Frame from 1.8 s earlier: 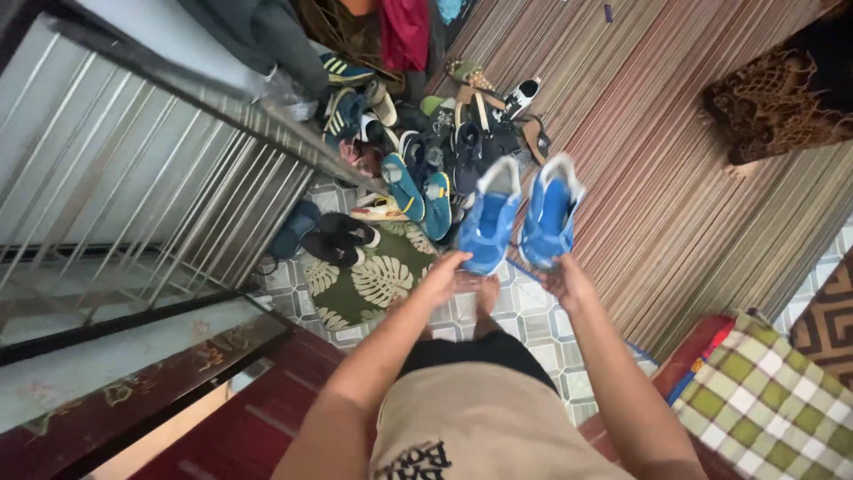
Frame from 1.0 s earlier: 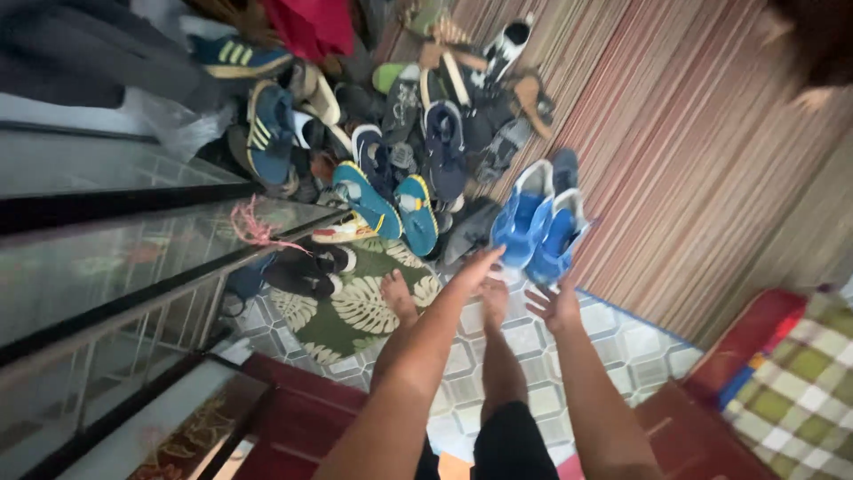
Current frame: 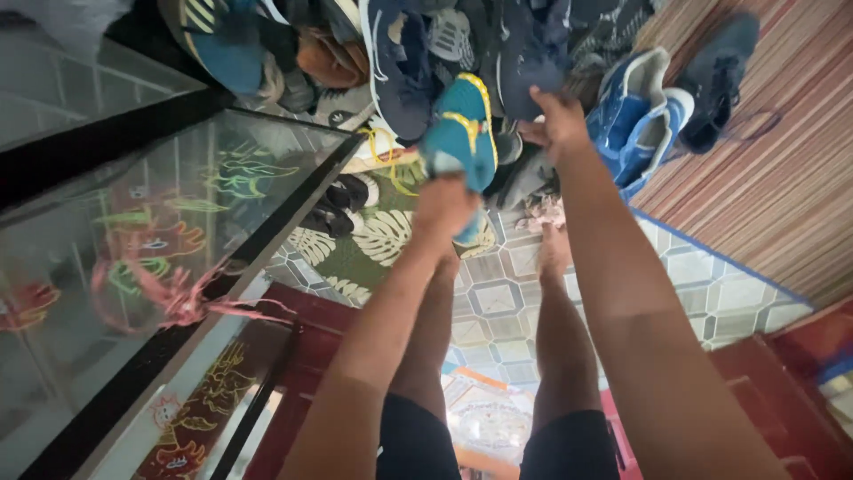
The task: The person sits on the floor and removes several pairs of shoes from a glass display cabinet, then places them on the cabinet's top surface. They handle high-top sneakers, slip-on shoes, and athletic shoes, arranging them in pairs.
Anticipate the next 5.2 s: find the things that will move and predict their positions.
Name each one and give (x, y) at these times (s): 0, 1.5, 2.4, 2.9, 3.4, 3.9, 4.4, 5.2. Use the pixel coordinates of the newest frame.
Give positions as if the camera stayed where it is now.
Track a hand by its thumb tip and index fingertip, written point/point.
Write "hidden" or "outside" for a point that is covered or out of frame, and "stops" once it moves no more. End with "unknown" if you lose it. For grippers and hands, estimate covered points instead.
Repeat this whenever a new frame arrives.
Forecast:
teal flip-flop with yellow strap: (453, 173) hidden (559, 240) stops
left hand: (473, 190)/(460, 185) outside unknown
right hand: (535, 91)/(542, 93) outside unknown

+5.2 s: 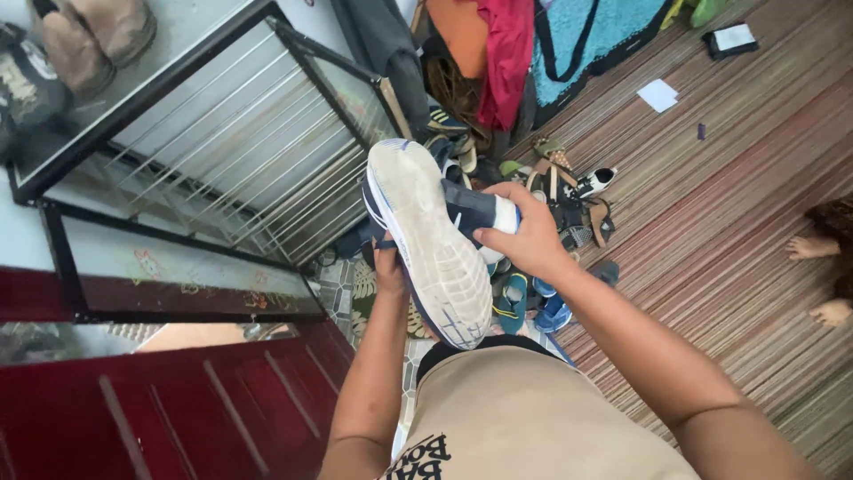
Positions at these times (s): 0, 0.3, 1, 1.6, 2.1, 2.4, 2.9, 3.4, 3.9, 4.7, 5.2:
navy sneaker with white sole: (424, 240) (413, 243) (256, 170) (147, 166) (138, 129) (118, 83) (141, 29) (160, 34) (230, 81) (202, 231) (202, 194)
navy sneaker with white sole: (477, 212) (460, 214) (324, 138) (195, 79) (120, 58) (119, 19) (191, 2) outside (277, 39) (125, 181) (135, 195)
left hand: (392, 230)/(413, 209) (381, 237)/(392, 213) (236, 202)/(248, 165) (144, 182)/(140, 172) (139, 145)/(120, 147) (125, 97)/(90, 95) (148, 23)/(105, 24) (181, 88)/(162, 90) (218, 160)/(212, 146) (214, 274)/(216, 269) (221, 238)/(221, 236)
right hand: (480, 238)/(487, 200) (472, 238)/(473, 204) (442, 142)/(429, 103) (344, 66)/(324, 34) (257, 26)/(232, 5) outside outside (234, 28)/(259, 11) (332, 112)/(346, 108) (207, 202)/(210, 206) (229, 210)/(233, 203)

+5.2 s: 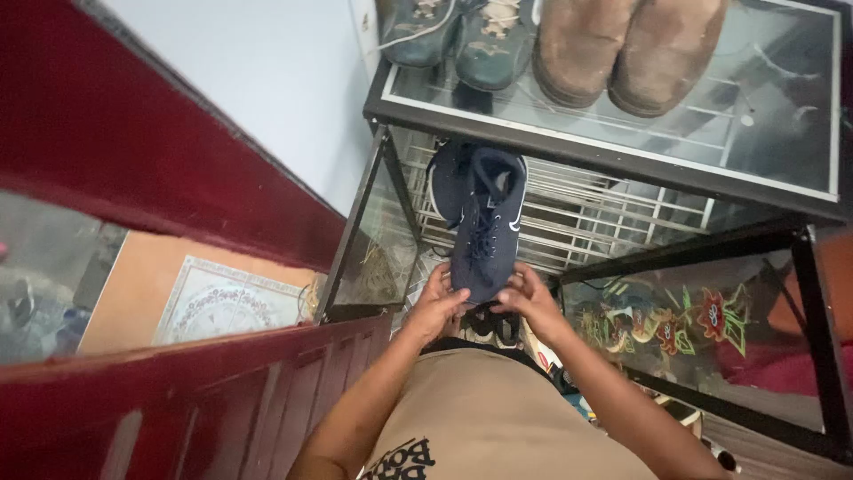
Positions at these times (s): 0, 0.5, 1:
navy sneaker with white sole: (489, 224) (536, 223) (467, 142)
navy sneaker with white sole: (450, 176) (450, 176) (415, 129)
left hand: (465, 291)/(456, 263) (445, 232)/(442, 228) (415, 156)/(416, 153)
right hand: (504, 289)/(504, 264) (545, 252)/(547, 239) (490, 145)/(490, 136)

